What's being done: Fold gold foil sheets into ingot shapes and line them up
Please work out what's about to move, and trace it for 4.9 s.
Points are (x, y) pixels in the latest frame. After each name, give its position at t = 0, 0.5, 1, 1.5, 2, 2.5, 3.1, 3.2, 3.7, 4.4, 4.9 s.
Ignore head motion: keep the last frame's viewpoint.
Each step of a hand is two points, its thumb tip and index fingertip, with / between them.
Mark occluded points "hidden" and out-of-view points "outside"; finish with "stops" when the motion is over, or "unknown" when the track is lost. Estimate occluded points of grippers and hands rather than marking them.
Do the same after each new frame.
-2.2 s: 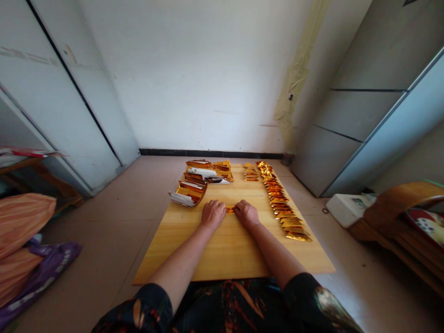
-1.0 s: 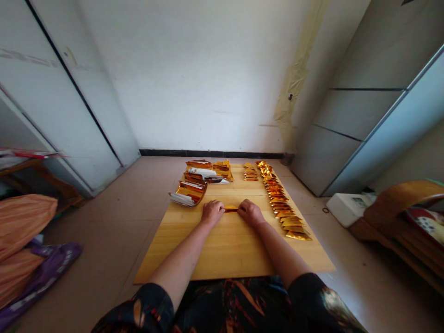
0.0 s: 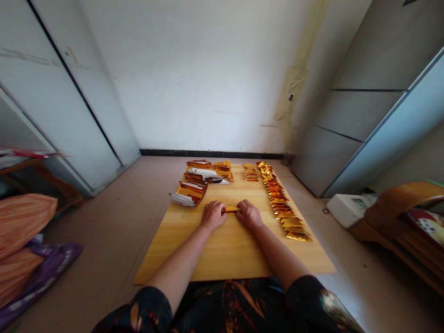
folded gold foil ingot: (231, 209) (231, 209) (230, 209) (231, 208) (231, 211) (225, 210) (234, 210) (232, 210) (234, 212) (234, 219) (235, 218)
left hand: (223, 213)/(225, 211) (224, 212)/(225, 209) (225, 213)/(226, 211) (226, 212)/(225, 212) (225, 212)/(226, 209) (224, 212)/(224, 209) (231, 211)/(233, 207) (233, 212)/(233, 210) (228, 213)/(231, 214) (225, 222)/(231, 223) (227, 221)/(229, 226)
right hand: (239, 211)/(237, 209) (237, 211)/(234, 209) (236, 210)/(235, 213) (236, 211)/(235, 214) (237, 211)/(236, 214) (226, 215)/(223, 210) (240, 215)/(234, 210) (238, 215)/(232, 211) (242, 212)/(238, 213) (242, 222)/(237, 223) (245, 212)/(238, 211)

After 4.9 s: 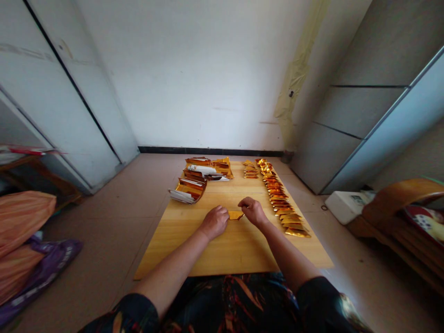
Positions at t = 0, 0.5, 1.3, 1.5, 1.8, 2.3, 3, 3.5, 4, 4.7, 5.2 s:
folded gold foil ingot: (234, 215) (233, 214) (233, 217) (233, 217) (231, 216) (231, 214) (229, 216) (227, 212) (225, 211) stops
left hand: (227, 218)/(228, 222) (230, 223)/(237, 219) (229, 229)/(236, 223) (227, 230)/(236, 223) (228, 232)/(235, 222) (230, 223)/(230, 218) (231, 224)/(228, 218) (222, 214)/(225, 217) (222, 213)/(224, 215) (219, 211)/(221, 214) (218, 209)/(219, 212)
right hand: (245, 209)/(237, 208) (242, 214)/(239, 215) (244, 218)/(240, 215) (245, 216)/(241, 214) (239, 219)/(239, 212) (242, 220)/(236, 218) (236, 211)/(230, 214) (231, 213)/(231, 216) (228, 212)/(230, 213) (227, 212)/(229, 214) (230, 210)/(231, 211)

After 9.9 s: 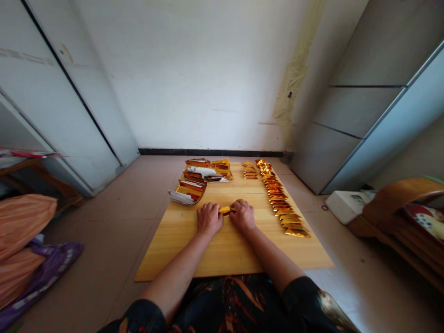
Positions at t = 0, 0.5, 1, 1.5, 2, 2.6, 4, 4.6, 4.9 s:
folded gold foil ingot: (225, 210) (228, 209) (235, 203) (249, 182) stops
left hand: (220, 213)/(219, 210) (223, 210)/(222, 211) (230, 207)/(230, 200) (229, 208)/(230, 205) (230, 209)/(231, 207) (230, 210)/(231, 209) (197, 200)/(195, 199) (193, 201)/(197, 206) (196, 198)/(201, 203)
right hand: (232, 211)/(231, 208) (234, 209)/(232, 207) (241, 201)/(241, 203) (255, 182)/(255, 185) (256, 180)/(255, 183) (255, 178)/(254, 180) (227, 204)/(225, 207) stops

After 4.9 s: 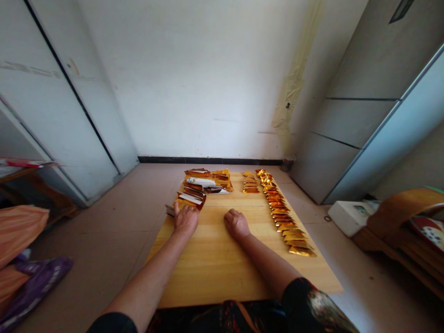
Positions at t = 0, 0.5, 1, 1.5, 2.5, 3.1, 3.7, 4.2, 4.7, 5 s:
white-backed gold foil sheet: (187, 206) (198, 201) (233, 215) (222, 219) (225, 237) (220, 228) (222, 226) (225, 230) stops
left hand: (195, 212)/(200, 217) (201, 209)/(204, 212) (223, 226)/(226, 227) (216, 218)/(209, 208) (214, 228)/(222, 220) (210, 234)/(220, 224) (210, 233)/(218, 212) (217, 236)/(223, 213) (218, 237)/(223, 215) (217, 235)/(225, 217)
right hand: (226, 218)/(225, 221) (227, 218)/(225, 221) (232, 220)/(237, 199) (221, 240)/(220, 217) (230, 252)/(222, 245) (232, 225)/(232, 228) (232, 222)/(234, 223) (233, 222)/(235, 224) (239, 221)/(240, 224) (240, 221)/(242, 223)

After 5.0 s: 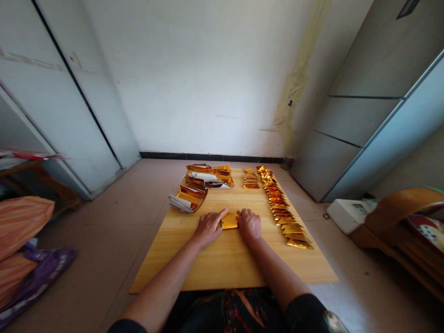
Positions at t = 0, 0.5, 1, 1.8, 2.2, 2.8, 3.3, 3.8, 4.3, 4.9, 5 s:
white-backed gold foil sheet: (228, 221) (229, 220) (229, 220) (232, 220) (232, 218) (234, 210) stops
left hand: (219, 228)/(227, 211) (220, 227)/(228, 223) (220, 227)/(227, 221) (229, 223)/(227, 222) (226, 222)/(228, 220) (226, 214)/(232, 209) (226, 213)/(232, 209) (224, 215)/(231, 209) stops
right hand: (241, 215)/(242, 217) (241, 212)/(243, 216) (240, 211)/(242, 215) (237, 215)/(238, 214) (239, 214)/(238, 214) (242, 205)/(243, 206) (238, 210)/(233, 213) (240, 213)/(238, 215) (234, 214)/(238, 214) (254, 213)/(251, 212) (252, 212)/(248, 210)

